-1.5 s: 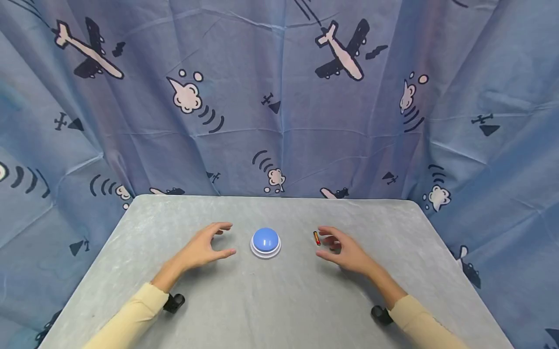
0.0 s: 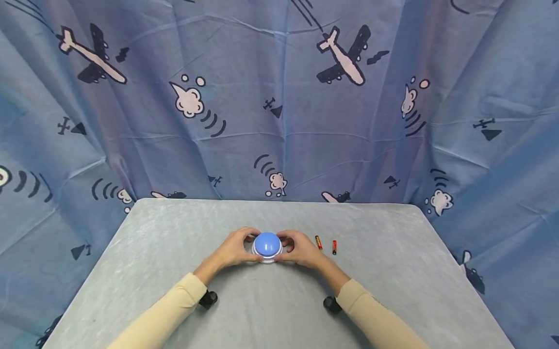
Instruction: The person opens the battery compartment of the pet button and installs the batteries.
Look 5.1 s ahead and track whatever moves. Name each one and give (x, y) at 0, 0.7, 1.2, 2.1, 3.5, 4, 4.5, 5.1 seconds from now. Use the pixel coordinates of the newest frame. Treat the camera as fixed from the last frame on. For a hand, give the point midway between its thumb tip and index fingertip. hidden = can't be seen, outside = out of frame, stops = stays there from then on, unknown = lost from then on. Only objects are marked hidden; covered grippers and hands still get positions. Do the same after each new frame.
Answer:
left hand: (272, 246) (273, 244) (278, 244) stops

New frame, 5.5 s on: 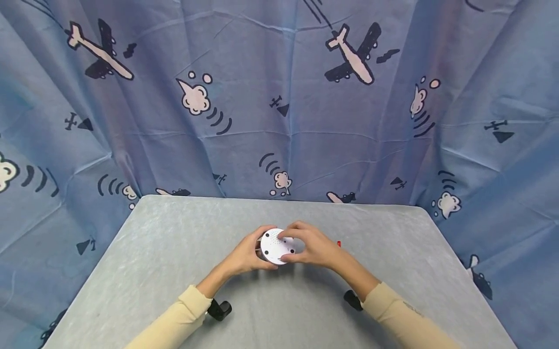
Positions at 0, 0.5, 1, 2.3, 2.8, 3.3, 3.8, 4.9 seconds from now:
white battery cover: (279, 252) (279, 252) (280, 251) (279, 255) (280, 253) (280, 255) (279, 250) (280, 238)

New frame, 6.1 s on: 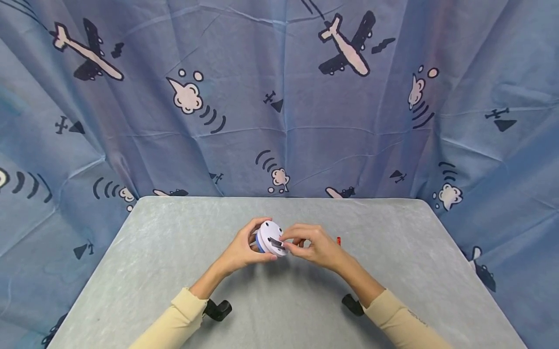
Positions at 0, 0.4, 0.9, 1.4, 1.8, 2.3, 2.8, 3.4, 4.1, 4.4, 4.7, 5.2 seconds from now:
blue and white pet button: (271, 238) (271, 239) (272, 241) (273, 243) (269, 245) (264, 251) (267, 253) (269, 256) (263, 254) (259, 246) (261, 249) (264, 247)
white battery cover: (278, 241) (278, 242) (280, 243) (284, 243) (302, 246) (314, 259) (323, 267) (330, 274) stops
left hand: (283, 237) (283, 237) (284, 239) (285, 241) (280, 244) (275, 248) (278, 252) (280, 254) (272, 253) (267, 247) (269, 248) (274, 246)
right hand: (291, 244) (293, 246) (295, 244) (301, 244) (315, 250) (329, 261) (337, 269) (344, 274) (344, 255) (334, 241) (329, 238) (331, 237)

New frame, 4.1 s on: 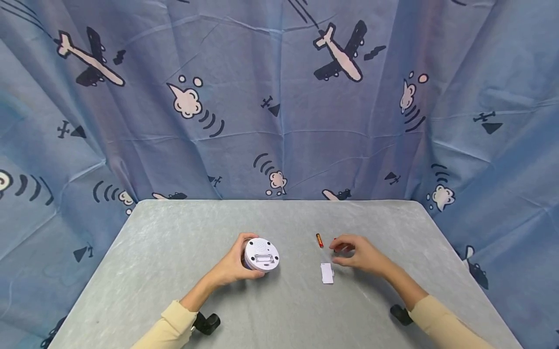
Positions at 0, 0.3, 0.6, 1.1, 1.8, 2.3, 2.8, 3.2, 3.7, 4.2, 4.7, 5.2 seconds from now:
blue and white pet button: (261, 255) (257, 247) (259, 250) (263, 248) (264, 242) stops
red, yellow and black battery: (320, 240) (320, 240) (319, 239) (320, 237) (300, 237) (281, 239) (272, 237) (269, 239) (268, 238) (270, 232) stops
left hand: (270, 254) (266, 248) (267, 249) (272, 247) (276, 241) stops
right hand: (340, 255) (330, 242) (326, 239) (328, 238) (309, 238) (291, 240) (281, 240) (279, 240) (276, 240) (279, 234) stops

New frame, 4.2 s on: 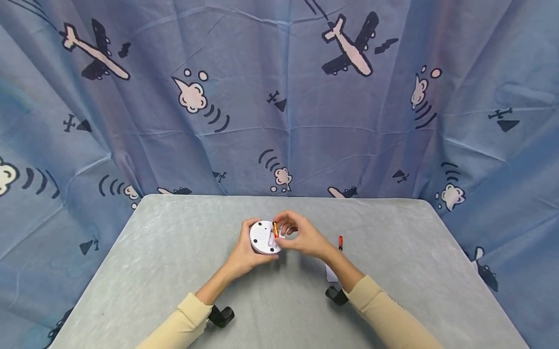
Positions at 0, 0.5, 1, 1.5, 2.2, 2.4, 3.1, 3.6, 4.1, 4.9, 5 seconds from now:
blue and white pet button: (266, 238) (267, 237) (268, 238) (268, 235) (271, 236) (272, 237) (270, 236) (271, 235) (273, 233) (271, 219) (271, 218)
red, yellow and black battery: (275, 230) (277, 226) (278, 229) (277, 229) (277, 230) (277, 231) (276, 236) (277, 235) (279, 233) (276, 219) (277, 218)
left hand: (277, 237) (278, 237) (279, 238) (278, 234) (281, 236) (281, 236) (280, 237) (281, 235) (282, 235) (278, 224) (278, 219)
right hand: (284, 231) (286, 227) (286, 231) (286, 225) (287, 223) (285, 225) (284, 230) (285, 232) (289, 230) (295, 226) (298, 215)

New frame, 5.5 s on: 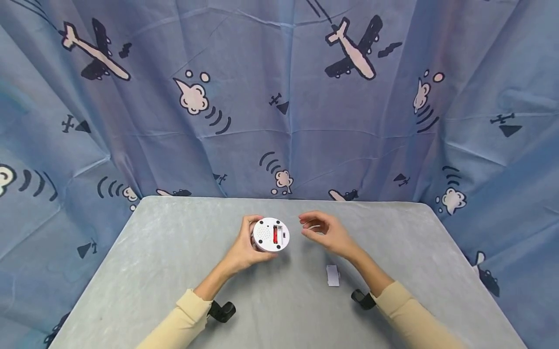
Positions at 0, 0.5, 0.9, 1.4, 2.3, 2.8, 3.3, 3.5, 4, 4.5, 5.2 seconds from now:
blue and white pet button: (271, 235) (268, 235) (271, 238) (273, 240) (278, 242) (278, 241) (278, 242) (277, 241) (279, 243) stops
red, yellow and black battery: (275, 235) (273, 235) (276, 238) (277, 240) (283, 242) (283, 240) (283, 242) (283, 242) (284, 244) stops
red, yellow and black battery: (342, 247) (342, 247) (342, 247) (342, 247) (317, 235) (294, 237) (288, 243) stops
left hand: (278, 235) (277, 236) (280, 239) (282, 242) (286, 242) (288, 241) (287, 242) (286, 242) (289, 244) stops
right hand: (310, 225) (352, 237) (354, 246) (350, 247) (324, 236) (303, 240) (299, 244) (298, 244) (297, 242) stops

